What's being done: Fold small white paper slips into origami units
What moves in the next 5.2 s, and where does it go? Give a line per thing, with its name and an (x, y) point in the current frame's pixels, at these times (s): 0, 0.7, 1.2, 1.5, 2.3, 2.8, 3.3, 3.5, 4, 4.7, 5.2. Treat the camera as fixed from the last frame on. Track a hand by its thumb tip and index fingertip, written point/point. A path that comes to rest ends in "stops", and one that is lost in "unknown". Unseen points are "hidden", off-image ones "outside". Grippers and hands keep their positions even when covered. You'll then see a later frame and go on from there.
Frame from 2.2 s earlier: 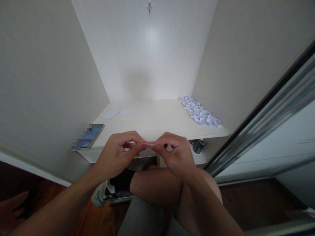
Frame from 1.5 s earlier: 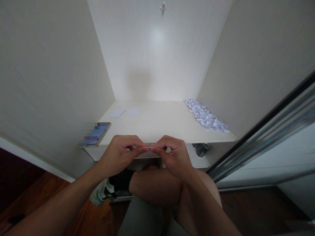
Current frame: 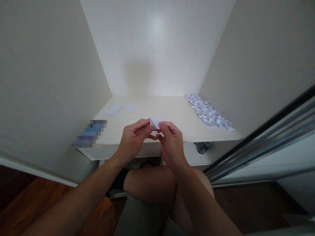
small folded white paper: (156, 123) (156, 121) (157, 124) (158, 127) (158, 127) (159, 127) (161, 127) (161, 128) (163, 133) (164, 136) (165, 136)
left hand: (156, 127)/(158, 121) (156, 122)/(156, 119) (158, 125)/(159, 122) (157, 126)/(154, 121) (156, 124)/(152, 121) (157, 124)/(157, 124) (159, 126)/(159, 125) (159, 126)/(159, 124) (160, 132)/(160, 128) (162, 134)/(161, 130) (163, 134)/(163, 131)
right hand: (158, 122)/(156, 125) (157, 122)/(156, 124) (155, 124)/(157, 124) (160, 123)/(160, 124) (162, 126)/(162, 126) (164, 126)/(163, 126) (166, 126)/(164, 126) (165, 127)/(164, 125) (167, 131)/(167, 126) (168, 135)/(167, 130) (172, 136)/(171, 130)

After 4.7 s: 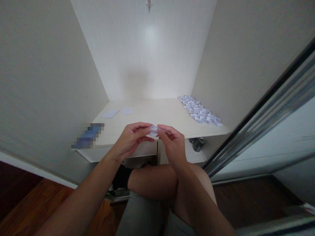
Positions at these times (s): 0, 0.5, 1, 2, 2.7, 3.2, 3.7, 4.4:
left hand: (152, 129)/(151, 126) (152, 129)/(153, 126) (152, 132)/(153, 128) (155, 135)/(157, 129) (153, 135)/(154, 130) (154, 135)/(154, 130) (152, 134)/(151, 129) (151, 134)/(150, 131)
right hand: (157, 129)/(156, 126) (159, 129)/(159, 125) (159, 132)/(158, 126) (161, 133)/(160, 128) (157, 133)/(158, 130) (156, 134)/(154, 130) (154, 134)/(154, 130) (152, 134)/(153, 131)

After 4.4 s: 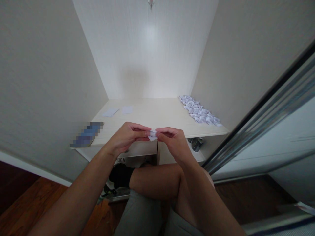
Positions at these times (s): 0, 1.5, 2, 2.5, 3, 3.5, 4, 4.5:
small folded white paper: (153, 134) (152, 130) (152, 127) (155, 130) (156, 130) (154, 132) (153, 128) (153, 137)
left hand: (153, 134)/(151, 130) (156, 128)/(152, 125) (153, 127)/(153, 125) (158, 129)/(155, 125) (158, 132)/(157, 125) (157, 133)/(154, 126) (155, 129)/(151, 124) (154, 133)/(152, 132)
right hand: (154, 133)/(155, 130) (155, 126)/(154, 127) (156, 127)/(153, 128) (160, 125)/(159, 125) (160, 126)/(159, 126) (158, 128)/(156, 128) (154, 130)/(158, 125) (154, 134)/(155, 134)

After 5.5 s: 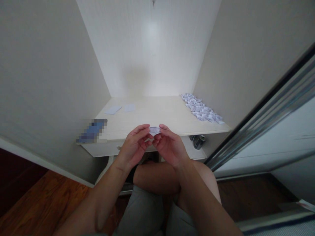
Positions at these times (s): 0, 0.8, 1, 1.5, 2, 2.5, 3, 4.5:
small folded white paper: (155, 130) (153, 130) (153, 130) (154, 130) (151, 134) (154, 142) (154, 143) (162, 111)
left hand: (150, 129)/(148, 126) (152, 129)/(153, 130) (152, 131)/(154, 132) (154, 133)/(153, 131) (151, 135)/(146, 129) (152, 143)/(152, 139) (153, 145)/(154, 140) (163, 108)/(163, 109)
right hand: (160, 130)/(161, 125) (156, 130)/(156, 130) (155, 130)/(154, 133) (154, 130)/(157, 130) (152, 134)/(153, 138) (155, 141)/(154, 142) (155, 144)/(153, 148) (162, 113)/(160, 114)

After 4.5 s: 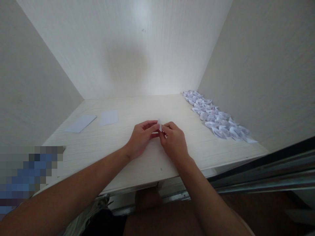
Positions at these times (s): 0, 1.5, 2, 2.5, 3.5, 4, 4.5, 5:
left hand: (162, 124)/(160, 123) (160, 128)/(165, 123) (159, 127)/(160, 124) (163, 124)/(161, 122) (161, 128)/(157, 123) (160, 127)/(160, 124) (156, 128)/(160, 119) (157, 127)/(159, 119)
right hand: (159, 129)/(156, 129) (161, 128)/(158, 123) (161, 128)/(156, 125) (160, 124)/(159, 122) (159, 125)/(159, 124) (161, 126)/(160, 124) (157, 126)/(159, 122) (158, 127)/(160, 121)

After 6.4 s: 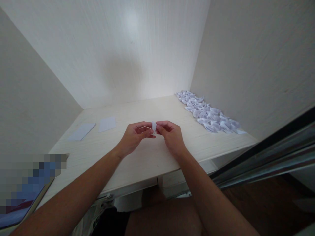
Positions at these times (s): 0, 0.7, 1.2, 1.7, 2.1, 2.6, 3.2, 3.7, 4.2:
left hand: (154, 131)/(154, 125) (153, 131)/(150, 126) (149, 127)/(150, 131) (152, 129)/(149, 119) (154, 128)/(155, 126) (150, 127)/(149, 120) (150, 124)/(153, 124) stops

